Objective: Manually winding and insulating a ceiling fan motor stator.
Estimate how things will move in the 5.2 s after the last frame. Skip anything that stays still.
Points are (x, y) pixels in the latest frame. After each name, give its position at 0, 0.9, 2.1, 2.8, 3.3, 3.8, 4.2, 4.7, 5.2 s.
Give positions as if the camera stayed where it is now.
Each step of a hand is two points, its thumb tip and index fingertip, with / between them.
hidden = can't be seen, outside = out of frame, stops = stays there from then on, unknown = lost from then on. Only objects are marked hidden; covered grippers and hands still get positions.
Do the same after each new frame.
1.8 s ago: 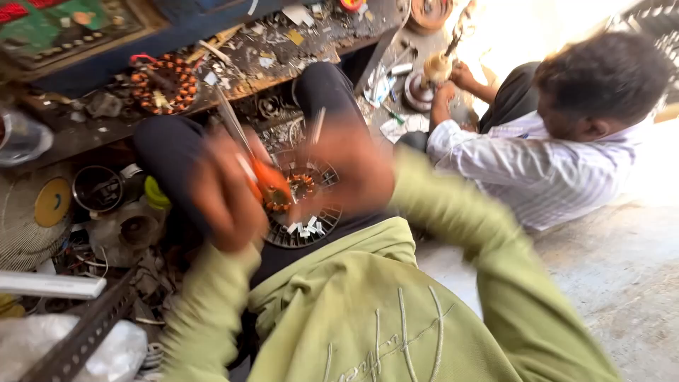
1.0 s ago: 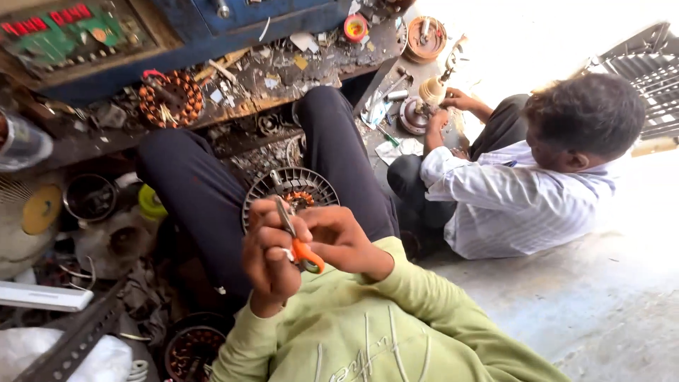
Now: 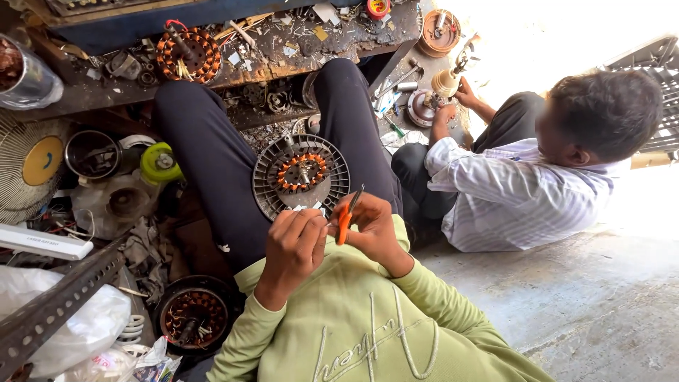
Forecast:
orange-handled scissors: (346, 216) (350, 201) (351, 223) (362, 169) (349, 176) (341, 179) stops
copper-wound fan stator with shaft: (302, 172) (302, 172) (302, 172) (302, 172) (302, 172) (302, 172) (302, 172) (318, 160) (318, 162)
small white insulation strip: (328, 223) hidden (325, 195) (306, 195) (303, 193) (321, 191) (322, 175) (322, 155) (318, 156)
left hand: (326, 222)/(321, 222) (321, 218)/(322, 221) (321, 197)/(323, 199) (306, 193)/(303, 196) (303, 192)/(297, 199) (320, 191)/(312, 192) (331, 198)/(331, 198) (309, 162)/(304, 147) (310, 164)/(309, 155)
right hand: (332, 230)/(338, 210) (337, 219)/(342, 201) (350, 250)/(337, 222) (367, 186)/(372, 172) (355, 193)/(362, 186) (330, 199)/(329, 183) (333, 199)/(333, 191) (334, 158)/(327, 151) (334, 163)/(322, 158)

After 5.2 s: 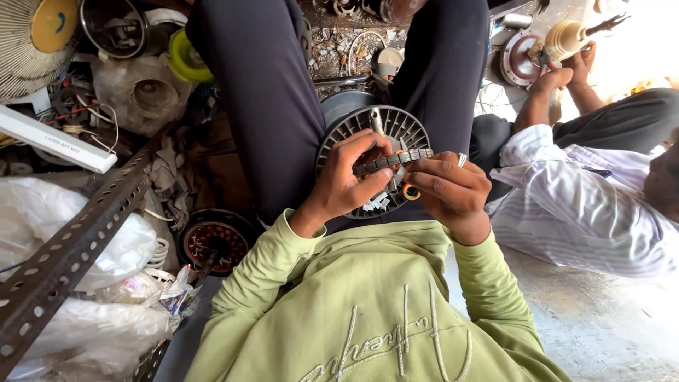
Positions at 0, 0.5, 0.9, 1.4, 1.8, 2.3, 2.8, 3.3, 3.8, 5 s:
right hand: (415, 177)/(407, 172) (411, 171)/(401, 167) (413, 170)/(398, 165) (410, 174)/(393, 162) (411, 171)/(391, 162) (402, 165)/(391, 162) (400, 163)/(387, 162) (404, 174)/(384, 161) (396, 178)/(383, 163) (390, 170)/(390, 169)

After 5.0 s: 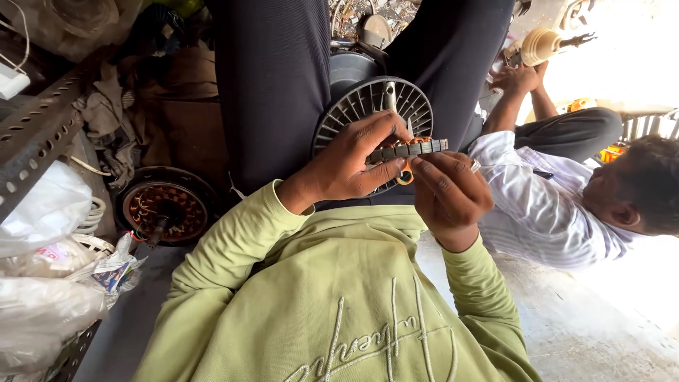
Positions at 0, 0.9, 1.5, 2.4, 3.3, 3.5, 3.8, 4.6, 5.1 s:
left hand: (407, 164)/(409, 142) (410, 160)/(408, 138) (405, 170)/(402, 143) (417, 188)/(402, 162) (411, 184)/(422, 163) (411, 179)/(423, 161) (411, 179)/(419, 157) (409, 177)/(416, 148) (411, 173)/(408, 148)
right hand: (414, 160)/(418, 158) (415, 172)/(410, 153) (419, 164)/(441, 146) (420, 180)/(441, 179) (421, 171)/(442, 170) (423, 170)/(445, 168) (425, 166)/(448, 164) (419, 163)/(423, 165) (417, 163)/(429, 163)

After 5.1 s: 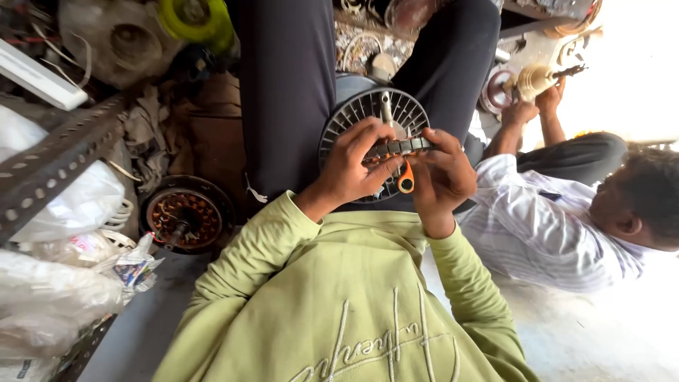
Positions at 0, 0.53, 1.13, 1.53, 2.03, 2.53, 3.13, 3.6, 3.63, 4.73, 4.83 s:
orange-handled scissors: (407, 173) (406, 162) (418, 150) (430, 152) (420, 159) (389, 177) (402, 176) (404, 207) (402, 214) (391, 220) (391, 220)
small white insulation strip: hidden hidden hidden (366, 177) (364, 174) (390, 201) (395, 199) (401, 212) stops
left hand: (402, 162)/(397, 138) (371, 167)/(363, 149) (362, 181)/(363, 173) (367, 191)/(362, 174) (365, 178)/(360, 173) (391, 206)/(387, 201) (397, 206)/(392, 204) (398, 212)/(392, 213) (399, 213)/(393, 214) (405, 218)/(394, 219) (403, 217)/(393, 218)
right hand: (409, 156)/(419, 154) (427, 178)/(435, 165) (435, 180)/(441, 164) (438, 185)/(449, 161) (427, 193)/(436, 170) (393, 206)/(407, 185) (396, 205)/(416, 187) (415, 249)/(415, 220) (415, 257)/(411, 226) (404, 262)/(406, 228) (406, 260)/(411, 227)

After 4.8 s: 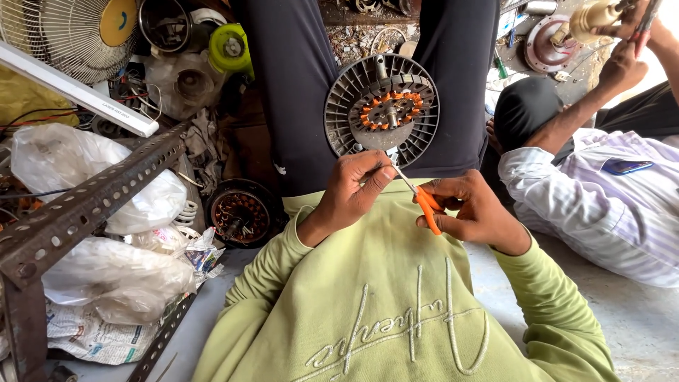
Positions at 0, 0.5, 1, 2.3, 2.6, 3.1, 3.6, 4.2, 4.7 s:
orange-handled scissors: (418, 194) (416, 189) (425, 130) (412, 133) stops
small white insulation strip: (392, 163) (389, 160) (381, 158) hidden (383, 131) (374, 135) (402, 123) (435, 109) (419, 112)
left hand: (393, 170)/(390, 176) (391, 171)/(386, 181) (375, 153)/(372, 151) (375, 142)/(381, 131) (378, 146)/(382, 135) (386, 148)/(382, 152) (385, 136)/(377, 127) (407, 114)/(397, 90) (393, 111)/(384, 88)
right hand: (427, 225)/(427, 191) (421, 212)/(417, 197) (426, 143)/(435, 133) (405, 145)/(404, 142) (406, 147)/(406, 143) (389, 154)/(414, 157) (409, 134)/(422, 127) (439, 109)/(445, 107) (432, 108)/(435, 106)

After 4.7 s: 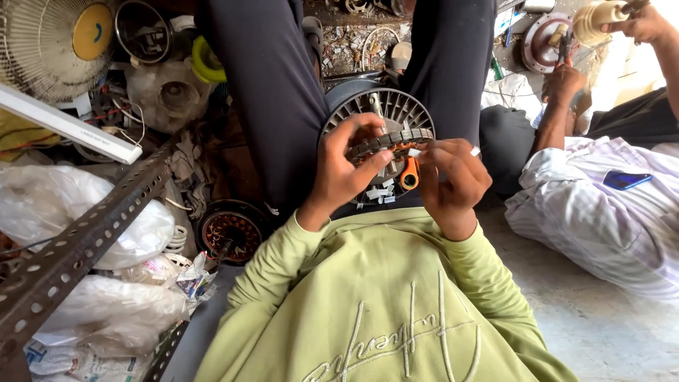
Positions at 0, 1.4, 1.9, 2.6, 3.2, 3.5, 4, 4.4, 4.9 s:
copper-wound fan stator with shaft: (389, 143) (386, 138) (383, 138) (384, 135) (384, 135) (383, 137) (383, 145) (388, 166) (388, 162)
small white insulation strip: (414, 153) hidden hidden hidden hidden hidden (389, 150) hidden hidden
left hand: (386, 150)/(377, 125) (388, 151)/(377, 143) (386, 150)/(373, 141) (386, 147)/(370, 141) (387, 146)/(371, 139) (386, 150)/(372, 140) (385, 160)/(375, 147) (394, 184)/(381, 162) (398, 189)/(387, 166)
right hand: (427, 148)/(430, 149) (403, 151)/(394, 144) (398, 153)/(387, 146) (398, 150)/(384, 141) (396, 152)/(381, 142) (395, 155)/(384, 146) (392, 161)/(411, 138) (400, 181)/(418, 170) (405, 180)/(423, 179)

